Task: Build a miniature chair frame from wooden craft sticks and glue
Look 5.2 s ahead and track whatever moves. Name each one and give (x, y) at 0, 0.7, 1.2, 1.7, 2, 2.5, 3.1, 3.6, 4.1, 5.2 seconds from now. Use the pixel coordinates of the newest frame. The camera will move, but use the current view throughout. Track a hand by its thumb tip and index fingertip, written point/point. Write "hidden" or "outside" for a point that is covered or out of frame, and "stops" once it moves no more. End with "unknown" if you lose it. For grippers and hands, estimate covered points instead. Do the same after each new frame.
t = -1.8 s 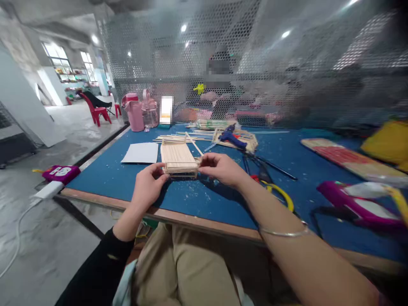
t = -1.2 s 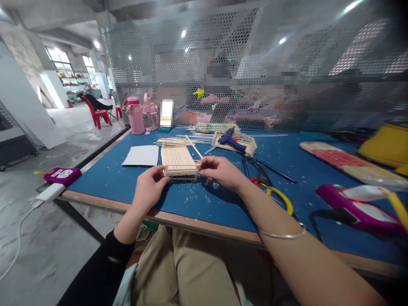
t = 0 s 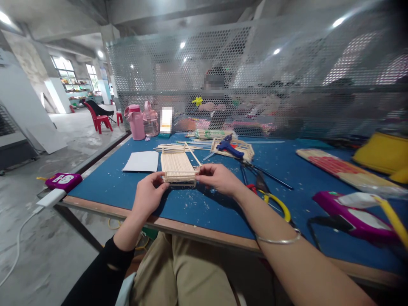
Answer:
wooden stick chair frame: (178, 167) (180, 157) (175, 159) (176, 164) stops
left hand: (167, 183)/(167, 175) (166, 166)/(158, 162) (175, 168)/(170, 165) (181, 167)/(177, 166) stops
right hand: (194, 179)/(198, 178) (193, 170)/(199, 163) (193, 174)/(195, 164) (194, 164)/(195, 161) (191, 163)/(194, 163) (191, 164)/(195, 165) (193, 166)/(194, 162) (191, 161)/(193, 163) (189, 161)/(192, 164) (191, 165)/(193, 163)

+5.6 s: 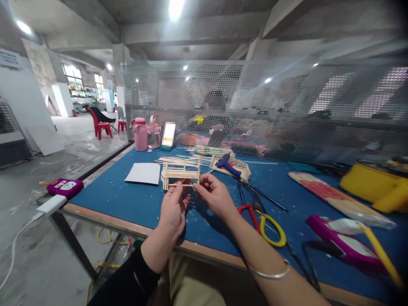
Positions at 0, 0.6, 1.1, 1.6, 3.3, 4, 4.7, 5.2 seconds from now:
blue hot glue gun: (228, 165) (228, 165) (228, 165) (223, 160) hidden (250, 180) (252, 181) (249, 177)
left hand: (183, 180)/(184, 180) (172, 183)/(158, 168) (186, 190)/(178, 186) (182, 185)/(178, 182) (183, 190)/(181, 181) stops
right hand: (193, 185)/(200, 186) (193, 185)/(200, 187) (192, 184)/(198, 186) (221, 167)/(225, 170) unknown

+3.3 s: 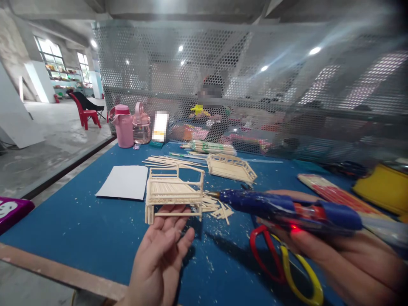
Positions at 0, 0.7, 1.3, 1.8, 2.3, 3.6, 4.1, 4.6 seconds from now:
blue hot glue gun: hidden (277, 207) (284, 211) (283, 209) (315, 170) (261, 154) (253, 157) (225, 162)

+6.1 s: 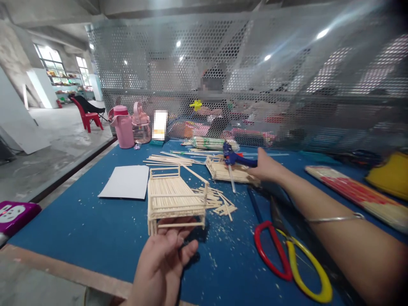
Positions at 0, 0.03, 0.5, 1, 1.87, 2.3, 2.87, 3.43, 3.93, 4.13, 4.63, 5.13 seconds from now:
wooden stick chair frame: (175, 198) (175, 198) (183, 224) (184, 220) (185, 214) (185, 216) (181, 212) (170, 214) (176, 217) (177, 220) (178, 226) (183, 211)
left hand: (177, 230)/(178, 211) (177, 230)/(178, 213) outside/(239, 301) (151, 203)/(162, 185) (148, 223)/(151, 216) (142, 218)/(142, 225) (136, 193)/(141, 191) (148, 235)/(159, 215) (148, 236)/(153, 214) unknown

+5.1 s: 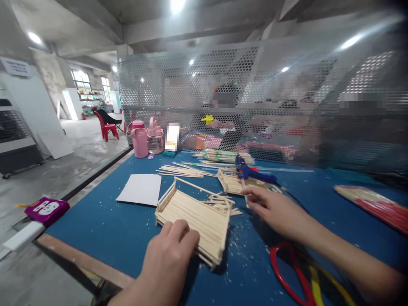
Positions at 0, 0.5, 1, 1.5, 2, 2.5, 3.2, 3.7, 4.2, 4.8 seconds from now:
wooden stick chair frame: (193, 221) (194, 218) (182, 226) (183, 226) (183, 230) (192, 225) (185, 239) stops
white card sheet: (140, 190) (140, 190) (140, 190) (140, 190) (140, 190) (140, 190) (152, 147) (326, 272) (342, 301) (209, 217)
pile of short wooden sticks: (222, 204) (222, 204) (220, 207) (215, 203) (215, 204) (213, 199) (213, 199) (213, 199) (213, 199) hidden
left hand: (186, 237)/(195, 235) (163, 222)/(156, 199) (151, 234)/(150, 215) (147, 233)/(140, 208) (146, 238)/(143, 211) (152, 238)/(148, 205) (140, 185)/(148, 180) (203, 271)/(222, 244) (209, 294)/(209, 238) (197, 222)/(196, 211)
right hand: (248, 201)/(236, 196) (246, 225)/(244, 226) (236, 212)/(228, 209) (241, 202)/(234, 201) (230, 196)/(225, 201) (231, 223)/(225, 203) (257, 241)/(267, 195) (335, 282)/(315, 258) outside/(304, 286) (295, 268)/(295, 256)

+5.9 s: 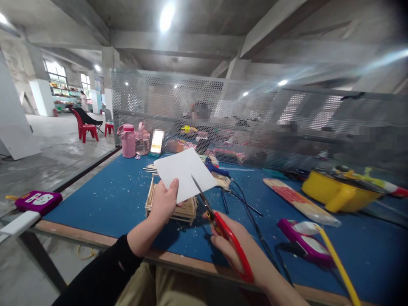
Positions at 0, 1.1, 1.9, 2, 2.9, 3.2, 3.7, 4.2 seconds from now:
white card sheet: (186, 174) (196, 181) (197, 188) (197, 188) (200, 200) (199, 201) (199, 202) (202, 208)
left hand: (181, 178)/(180, 181) (189, 188)/(190, 192) (191, 193)/(191, 201) (192, 194)/(192, 203) (199, 203)/(198, 210) (197, 205)/(197, 211) (195, 205)/(198, 210) (202, 210)/(204, 215)
right hand: (214, 238)/(206, 226) (206, 222)/(209, 225) stops

